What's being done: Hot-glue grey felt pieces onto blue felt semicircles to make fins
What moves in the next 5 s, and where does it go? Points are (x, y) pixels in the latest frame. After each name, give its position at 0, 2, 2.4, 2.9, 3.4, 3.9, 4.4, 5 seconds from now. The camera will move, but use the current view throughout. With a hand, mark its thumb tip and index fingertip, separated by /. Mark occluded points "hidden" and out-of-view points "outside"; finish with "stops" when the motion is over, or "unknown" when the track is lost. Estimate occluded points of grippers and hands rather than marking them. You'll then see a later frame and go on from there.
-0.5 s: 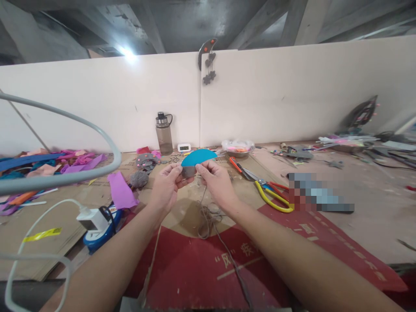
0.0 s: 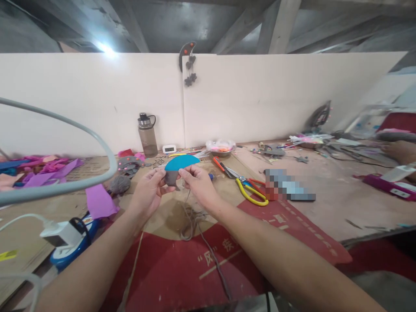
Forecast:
left hand: (168, 170)/(170, 168) (162, 168)/(161, 172) (159, 167)/(158, 169) (162, 169)/(163, 171) (165, 172)/(170, 171) (163, 168)/(170, 166) (168, 171)/(167, 173) (180, 180)/(175, 177)
right hand: (180, 169)/(181, 176) (276, 174)/(291, 174) (182, 181)/(189, 173) (175, 170)/(177, 174) (178, 171)/(177, 178) (182, 169)/(182, 176) (182, 170)/(183, 175) (180, 174)/(176, 177)

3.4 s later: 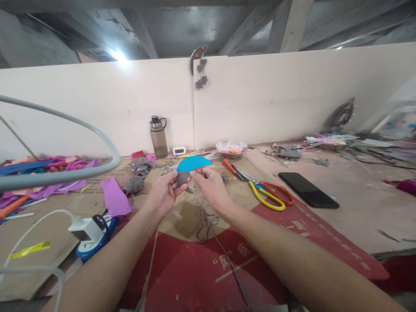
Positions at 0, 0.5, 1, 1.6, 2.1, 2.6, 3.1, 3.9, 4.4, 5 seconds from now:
blue felt crescent with grey wrapping: (191, 165) (193, 164) (194, 164) (189, 171) (187, 167) (187, 168) (182, 169) (178, 167) (152, 160) (159, 159)
blue hot glue gun: (223, 179) (223, 179) (223, 179) (223, 179) (223, 179) (223, 179) (223, 179) (223, 179) (221, 172) (219, 166)
left hand: (178, 173)/(183, 171) (177, 169)/(183, 166) (181, 171)/(180, 174) (193, 181)/(188, 177) (194, 179)/(189, 177) (191, 179)/(190, 182) (189, 178)/(185, 180) (183, 174)/(180, 179) (161, 166)/(154, 170) (168, 165)/(163, 169)
right hand: (191, 171)/(190, 179) (195, 169)/(195, 176) (195, 171)/(196, 176) (193, 175)/(190, 177) (193, 175)/(190, 178) (194, 176)/(194, 181) (193, 179)/(193, 182) (195, 177)/(194, 181) (197, 179)/(197, 188) (216, 177)/(217, 175)

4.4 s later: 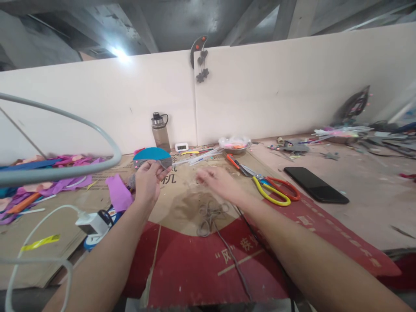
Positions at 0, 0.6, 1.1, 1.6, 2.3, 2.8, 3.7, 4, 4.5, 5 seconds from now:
blue felt crescent with grey wrapping: (154, 156) (161, 155) (165, 156) (167, 157) (167, 157) (167, 157) (166, 157) (166, 156) stops
blue hot glue gun: (224, 168) (221, 162) (204, 162) (200, 165) (200, 165) (201, 165) (203, 163) (204, 162) (205, 162) (207, 160)
left hand: (163, 162)/(156, 166) (169, 162)/(165, 165) (174, 164)/(169, 166) (177, 165)/(172, 168) (177, 166)/(174, 168) (176, 166)/(173, 167) (174, 164)/(170, 167) (174, 164)/(169, 166) (173, 163)/(168, 166) (170, 162)/(166, 166)
right hand: (199, 175)/(199, 184) (219, 173)/(219, 170) (203, 175)/(201, 173) (200, 178)/(197, 173) (200, 178)/(197, 173) (201, 178)/(198, 175) (203, 176)/(200, 170) (204, 175)/(201, 165) (204, 174)/(201, 163) (207, 172)/(204, 164)

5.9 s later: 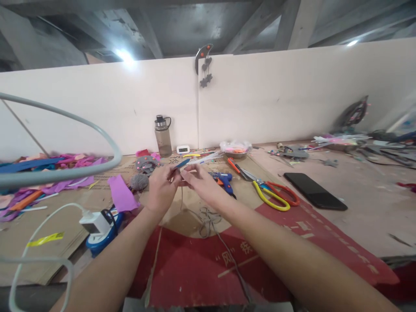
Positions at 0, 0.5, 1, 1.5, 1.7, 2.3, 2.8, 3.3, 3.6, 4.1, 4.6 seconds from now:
left hand: (177, 173)/(179, 170) (185, 171)/(182, 173) (188, 172)/(184, 174) (185, 169)/(180, 174) (184, 169)/(179, 173) (185, 171)/(180, 172) (183, 171)/(179, 172) (181, 170)/(180, 170) (182, 170)/(181, 170) (186, 171)/(182, 171) (187, 172)/(184, 173)
right hand: (184, 172)/(187, 172) (196, 173)/(195, 175) (198, 170)/(197, 174) (200, 169)/(201, 173) (200, 168)/(199, 171) (198, 169)/(196, 172) (195, 170)/(195, 172) (192, 172)/(195, 175) (194, 170)/(196, 173) (196, 170)/(198, 172) (192, 173)/(193, 175)

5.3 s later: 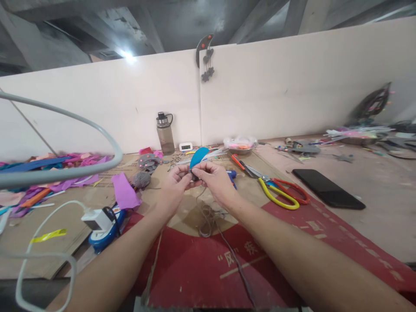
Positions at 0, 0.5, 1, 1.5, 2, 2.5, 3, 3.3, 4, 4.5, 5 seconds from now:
blue felt crescent with grey wrapping: (197, 159) (197, 159) (183, 154) (163, 147) (173, 150) (183, 151) (184, 152) (183, 152) (184, 153) (182, 152) (180, 151)
blue hot glue gun: (231, 176) (231, 176) (231, 176) (225, 177) (221, 155) (204, 161) (202, 164) (202, 164) (201, 165) (204, 162) (207, 161)
left hand: (194, 173)/(193, 170) (191, 170)/(189, 172) (175, 162)/(173, 165) (158, 157)/(157, 159) (166, 159)/(165, 162) (175, 161)/(173, 166) stops
right hand: (193, 170)/(194, 172) (192, 171)/(192, 173) (191, 172)/(190, 176) (217, 165)/(221, 176) (221, 170)/(220, 164) (205, 175)/(201, 170) (201, 177)/(198, 164) (203, 177)/(199, 164) (201, 178)/(197, 166) (205, 175)/(200, 164) (207, 174)/(204, 162)

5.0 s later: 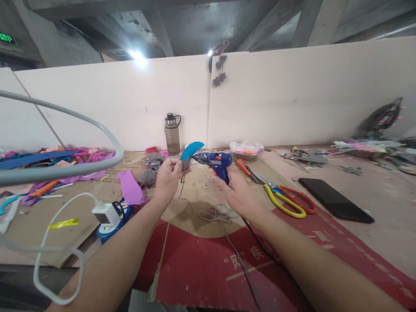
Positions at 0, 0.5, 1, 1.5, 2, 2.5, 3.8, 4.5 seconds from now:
blue felt crescent with grey wrapping: (190, 152) (191, 150) (195, 155) (194, 154) (202, 157) (201, 155) (203, 157) (196, 159)
blue hot glue gun: (218, 162) (222, 163) (230, 171) (240, 181) stops
left hand: (183, 160)/(183, 163) (182, 159)/(180, 163) (185, 165)/(184, 165) (185, 162)/(184, 164) (190, 164)/(190, 165) (191, 164)/(190, 166) (199, 167)/(197, 168) (201, 171)/(200, 176)
right hand: (216, 175)/(213, 164) (220, 174)/(220, 173) (214, 171)/(217, 174) (198, 166)/(199, 168) (207, 161)/(206, 167) (207, 160)/(204, 165) (204, 163)/(205, 168) (202, 168)/(197, 169)

